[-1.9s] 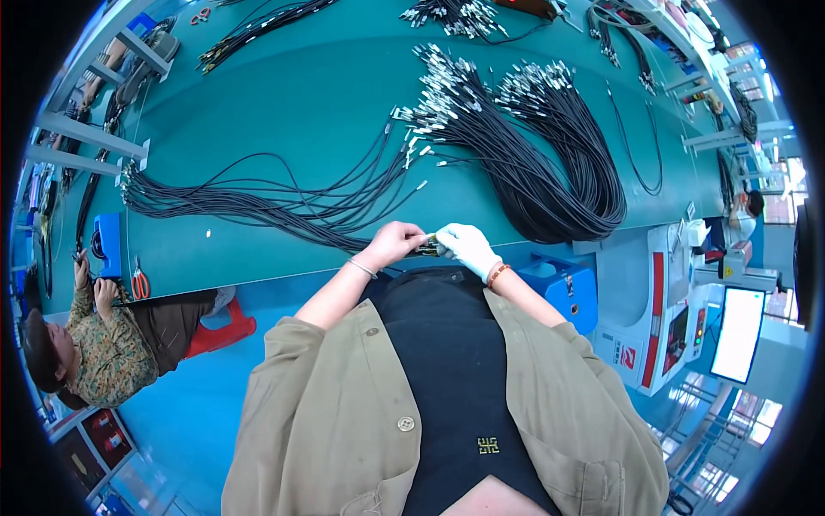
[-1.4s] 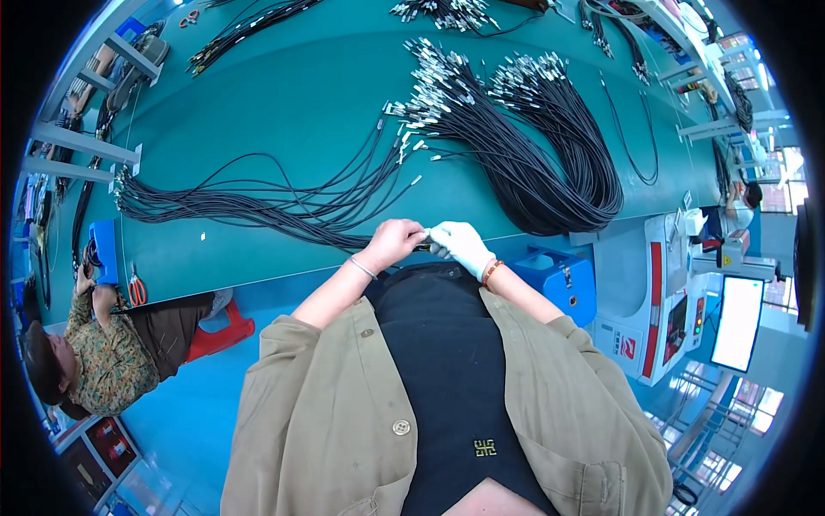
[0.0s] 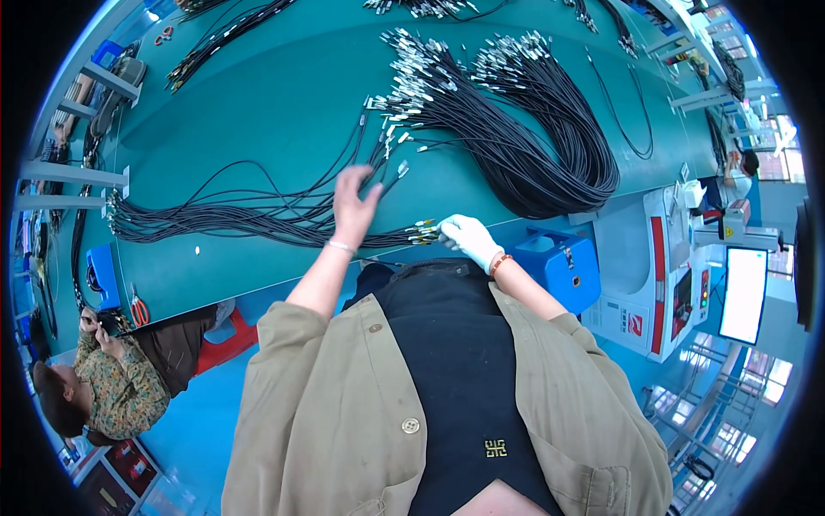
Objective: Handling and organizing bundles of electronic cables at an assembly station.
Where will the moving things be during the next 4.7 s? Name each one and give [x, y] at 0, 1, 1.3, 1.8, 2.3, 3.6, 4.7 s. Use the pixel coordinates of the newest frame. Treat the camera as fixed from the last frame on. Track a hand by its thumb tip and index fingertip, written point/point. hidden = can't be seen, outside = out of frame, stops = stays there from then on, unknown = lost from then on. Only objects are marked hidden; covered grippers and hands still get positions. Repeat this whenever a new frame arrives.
left hand: [378, 183]/[370, 174] [409, 237]/[409, 242] [412, 231]/[410, 231] [414, 234]/[412, 240] [393, 187]/[392, 186] [416, 229]/[410, 229] [423, 231]/[421, 235]
right hand: [445, 226]/[441, 231] [423, 230]/[424, 233] [427, 221]/[424, 230] [423, 229]/[425, 233] [442, 221]/[437, 225] [436, 222]/[436, 219] [435, 225]/[434, 230]

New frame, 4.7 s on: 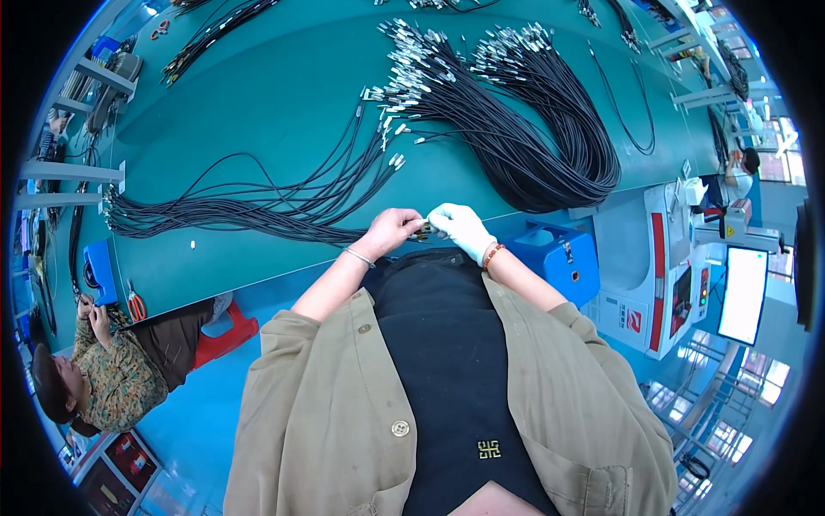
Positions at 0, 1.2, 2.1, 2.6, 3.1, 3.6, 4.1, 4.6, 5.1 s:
left hand: [421, 224]/[419, 227] [409, 200]/[407, 194] [419, 230]/[415, 229] [420, 223]/[419, 226] [420, 223]/[420, 226] [394, 173]/[394, 172] [404, 226]/[402, 218] [406, 226]/[403, 223] [415, 225]/[417, 233]
right hand: [433, 218]/[432, 222] [438, 206]/[434, 210] [441, 219]/[435, 221] [434, 215]/[429, 219] [433, 216]/[429, 221] [443, 199]/[437, 200] [452, 221]/[446, 225] [440, 211]/[436, 213] [433, 217]/[428, 216]

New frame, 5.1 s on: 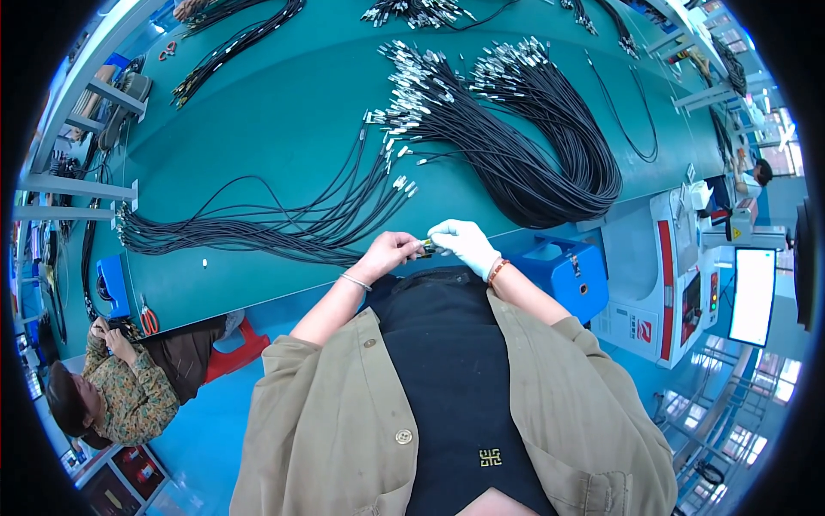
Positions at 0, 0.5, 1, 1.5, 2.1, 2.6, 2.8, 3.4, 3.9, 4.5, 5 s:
left hand: [419, 245]/[421, 252] [421, 246]/[423, 255] [423, 245]/[424, 253] [425, 246]/[424, 253] [406, 231]/[404, 229] [405, 251]/[399, 247] [407, 251]/[402, 247] [410, 236]/[406, 238] [413, 236]/[410, 237] [418, 236]/[416, 236] [404, 209]/[403, 202]
right hand: [436, 236]/[431, 236] [434, 239]/[429, 240] [433, 237]/[429, 238] [434, 237]/[429, 241] [435, 197]/[428, 194] [436, 252]/[435, 247] [435, 249]/[436, 244] [426, 229]/[428, 230] [426, 230]/[428, 232] [428, 229]/[429, 230] [445, 242]/[444, 237]

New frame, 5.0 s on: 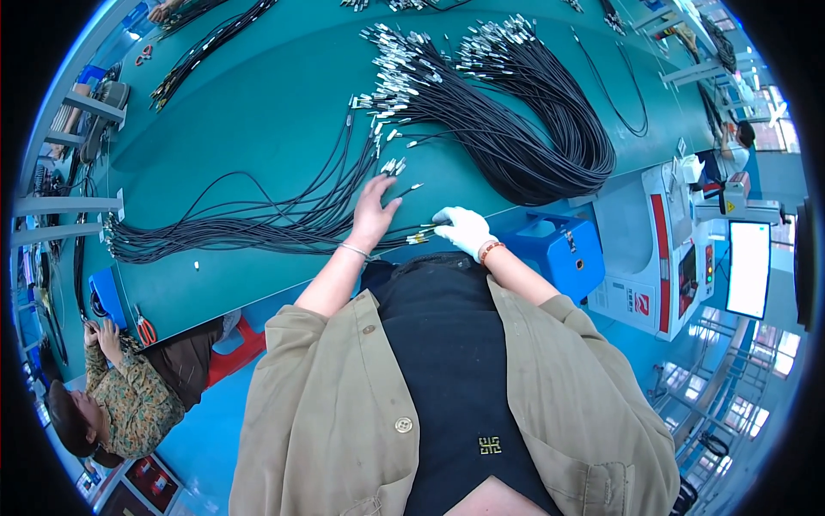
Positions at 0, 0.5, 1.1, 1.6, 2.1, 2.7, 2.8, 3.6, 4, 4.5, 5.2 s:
thin bundle of black cables: [260, 232] [261, 234] [262, 233] [262, 232] [262, 235] [249, 218] [250, 213] [243, 225] [260, 237] [266, 231] [266, 226]
left hand: [398, 193]/[396, 187] [422, 225]/[419, 224] [422, 224]/[418, 223] [419, 226]/[420, 230] [422, 228]/[423, 232] [415, 188]/[412, 176] [420, 195]/[418, 188] [424, 216]/[426, 221] [416, 223]/[417, 227] [415, 229]/[418, 233] [424, 226]/[423, 229]
right hand: [440, 224]/[439, 219] [436, 218]/[436, 216] [434, 216]/[434, 213] [431, 217]/[432, 220] [432, 221]/[432, 223] [437, 221]/[438, 215] [440, 220]/[440, 216] [431, 207]/[430, 209] [419, 216]/[419, 217] [427, 218]/[426, 226] [429, 218]/[428, 222]

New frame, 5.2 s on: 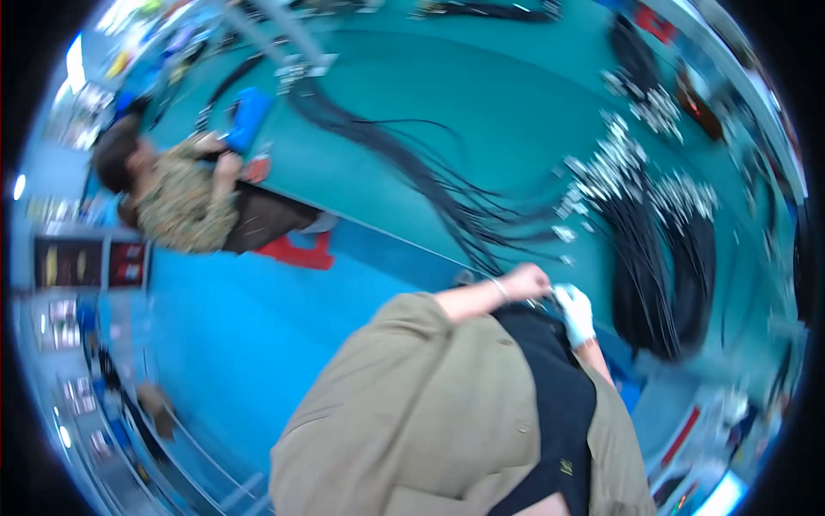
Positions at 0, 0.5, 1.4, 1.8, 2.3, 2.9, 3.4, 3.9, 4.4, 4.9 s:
thin bundle of black cables: [432, 191] [407, 172] [431, 192] stops
left hand: [545, 291]/[541, 293] [524, 297]/[523, 291] [524, 290]/[524, 287] [538, 287]/[538, 283] [545, 282]/[541, 280] [546, 280]/[541, 285] [545, 283]/[538, 287] [551, 272]/[548, 269] [529, 283]/[527, 278] [535, 283]/[532, 287]
right hand: [555, 289]/[550, 291] [577, 261]/[573, 259] [555, 294]/[551, 292] [553, 288]/[550, 288] [558, 283]/[554, 288] [560, 281]/[551, 286] [555, 284]/[549, 291] [563, 273]/[555, 277] [569, 274]/[563, 270] [554, 282]/[549, 287]

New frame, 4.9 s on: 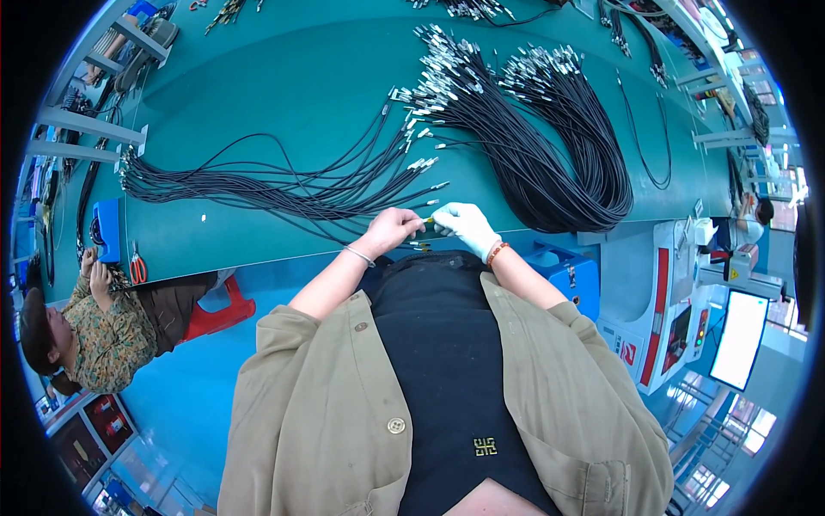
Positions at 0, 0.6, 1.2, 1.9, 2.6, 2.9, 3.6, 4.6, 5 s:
left hand: [418, 225]/[419, 230] [420, 222]/[420, 230] [416, 228]/[413, 221] [415, 237]/[413, 233] [426, 224]/[428, 229] [419, 225]/[417, 228] [422, 230]/[424, 237] [427, 216]/[425, 214] [409, 249]/[407, 245]
right hand: [435, 215]/[435, 222] [434, 216]/[430, 225] [438, 195]/[432, 199] [460, 211]/[454, 207] [441, 215]/[440, 218] [436, 220]/[434, 222] [436, 224]/[433, 230] [450, 190]/[443, 192] [459, 194]/[450, 190]

